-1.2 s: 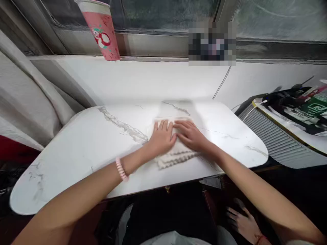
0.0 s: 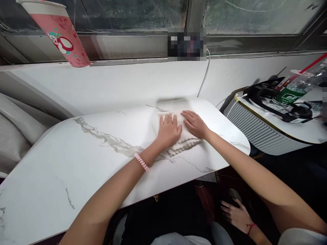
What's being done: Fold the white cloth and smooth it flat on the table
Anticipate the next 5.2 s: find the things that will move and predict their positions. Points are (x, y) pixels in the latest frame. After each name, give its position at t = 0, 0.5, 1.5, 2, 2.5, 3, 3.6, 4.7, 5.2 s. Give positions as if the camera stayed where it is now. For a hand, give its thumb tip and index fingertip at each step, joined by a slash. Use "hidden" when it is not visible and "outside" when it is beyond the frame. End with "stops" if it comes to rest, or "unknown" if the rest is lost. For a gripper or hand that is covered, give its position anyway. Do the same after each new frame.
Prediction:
white cloth with scalloped edges: (179, 132) (216, 149) (191, 116) (181, 110) (180, 119) (176, 154) (153, 133) (138, 124) (131, 159)
left hand: (181, 124)/(174, 115) (221, 147)/(211, 131) (193, 109)/(189, 105) (183, 102)/(180, 98) (181, 115)/(178, 108) (182, 148)/(177, 134) (153, 124)/(153, 117) (138, 118)/(139, 112) (133, 151)/(134, 138)
right hand: (184, 120)/(179, 115) (222, 139)/(214, 130) (196, 107)/(192, 104) (186, 99)/(183, 98) (185, 111)/(182, 108) (185, 141)/(180, 133) (159, 120)/(155, 116) (145, 114)/(143, 110) (141, 144)/(139, 136)

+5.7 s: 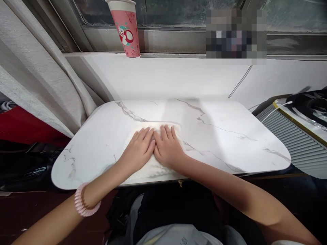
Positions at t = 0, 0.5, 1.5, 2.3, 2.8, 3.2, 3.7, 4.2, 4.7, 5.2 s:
white cloth with scalloped edges: (153, 151) (150, 115) (146, 108) (136, 135) (124, 164) (117, 142) (125, 118) (122, 110) (114, 112) (95, 145)
left hand: (153, 141)/(155, 131) (150, 107)/(153, 106) (144, 98)/(147, 98) (131, 124)/(135, 121) (119, 151)/(126, 142) (114, 133)/(120, 128) (121, 109)/(125, 107) (118, 101)/(122, 100) (111, 102)/(115, 101) (91, 134)/(98, 128)
right hand: (154, 144)/(154, 131) (152, 110)/(151, 106) (147, 102)/(146, 99) (132, 131)/(134, 123) (120, 160)/(124, 146) (114, 138)/(116, 130) (123, 112)/(123, 109) (120, 104)/(121, 102) (111, 107)/(115, 103) (90, 140)/(96, 129)

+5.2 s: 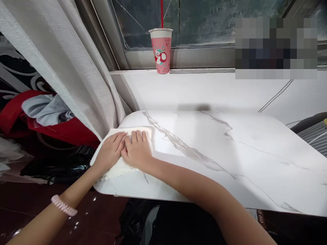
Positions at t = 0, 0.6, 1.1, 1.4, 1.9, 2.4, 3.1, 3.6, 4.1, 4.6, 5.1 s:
white cloth with scalloped edges: (125, 151) (127, 153) (146, 122) (156, 119) (158, 144) (173, 169) (186, 121) (194, 141) (223, 172) (211, 127) (210, 120)
left hand: (123, 140)/(128, 135) (124, 142)/(128, 138) (144, 113)/(146, 111) (154, 110)/(156, 109) (155, 133)/(157, 128) (174, 152)/(175, 141) (186, 112)/(187, 109) (195, 131)/(194, 124) (227, 160)/(221, 146) (213, 115)/(211, 112) (213, 111)/(212, 108)
right hand: (123, 146)/(127, 136) (126, 149)/(127, 138) (145, 118)/(146, 113) (156, 114)/(156, 109) (157, 140)/(158, 131) (177, 159)/(174, 146) (189, 116)/(186, 110) (197, 136)/(193, 126) (231, 159)/(222, 145) (217, 117)/(212, 113) (217, 111)/(215, 107)

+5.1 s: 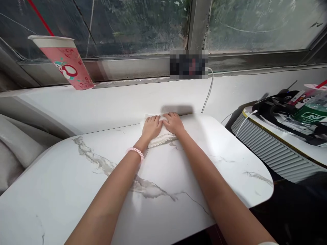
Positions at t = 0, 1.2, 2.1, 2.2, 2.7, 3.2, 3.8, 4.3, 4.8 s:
white cloth with scalloped edges: (161, 131) (187, 163) (178, 127) (179, 127) (206, 156) (209, 188) (172, 146) (158, 129) (159, 148)
left hand: (160, 121)/(160, 117) (190, 154)/(187, 142) (179, 119)/(177, 115) (180, 120)/(178, 116) (209, 148)/(201, 136) (212, 180)/(204, 159) (172, 138)/(171, 129) (157, 122)/(159, 117) (157, 142)/(157, 132)
right hand: (164, 120)/(163, 116) (191, 149)/(186, 141) (180, 118)/(177, 114) (181, 119)/(179, 115) (209, 144)/(203, 136) (211, 173)/(205, 160) (175, 135)/(172, 130) (160, 120)/(159, 117) (161, 138)/(159, 130)

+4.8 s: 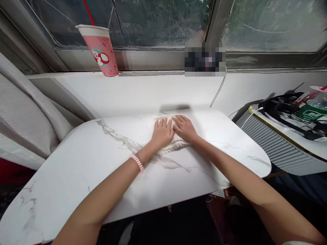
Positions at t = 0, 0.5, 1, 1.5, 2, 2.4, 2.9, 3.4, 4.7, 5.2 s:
white cloth with scalloped edges: (172, 134) (166, 188) (148, 136) (145, 123) (141, 131) (121, 184) (101, 172) (109, 135) (66, 174) (65, 222)
left hand: (172, 128)/(170, 120) (166, 178)/(167, 160) (148, 129)/(150, 121) (143, 116)/(146, 111) (138, 127)/(140, 120) (118, 179)/(122, 160) (97, 163)/(104, 149) (101, 128)/(108, 123) (62, 164)/(75, 150) (56, 209)/(65, 185)
right hand: (175, 125)/(172, 119) (169, 172)/(165, 156) (151, 127)/(150, 121) (147, 115)/(144, 112) (142, 124)/(142, 118) (124, 176)/(124, 159) (101, 161)/(106, 147) (106, 128)/(110, 124) (64, 164)/(76, 148) (63, 209)/(69, 185)

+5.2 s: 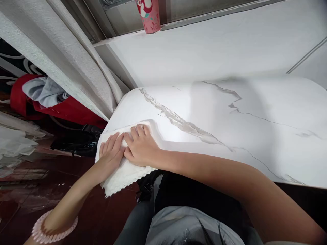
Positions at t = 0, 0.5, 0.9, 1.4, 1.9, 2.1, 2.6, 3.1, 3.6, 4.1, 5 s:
white cloth with scalloped edges: (127, 156) (146, 103) (160, 94) (157, 114) (161, 151) (171, 139) (182, 95) (182, 93) (189, 119) (207, 141) (213, 90)
left hand: (121, 147)/(124, 134) (142, 95)/(144, 91) (156, 84)/(159, 81) (152, 107)/(155, 99) (159, 145)/(156, 130) (168, 133)/(165, 121) (179, 87)/(181, 82) (180, 85)/(182, 80) (187, 109)/(187, 101) (208, 133)/(205, 118) (213, 79)/(212, 76)
right hand: (126, 147)/(127, 133) (144, 96)/(146, 92) (159, 85)/(159, 83) (156, 107)/(156, 101) (161, 144)/(158, 131) (171, 131)/(167, 121) (184, 87)/(181, 83) (185, 86)/(183, 82) (192, 110)/(188, 102) (211, 132)/(205, 119) (215, 79)/(211, 75)

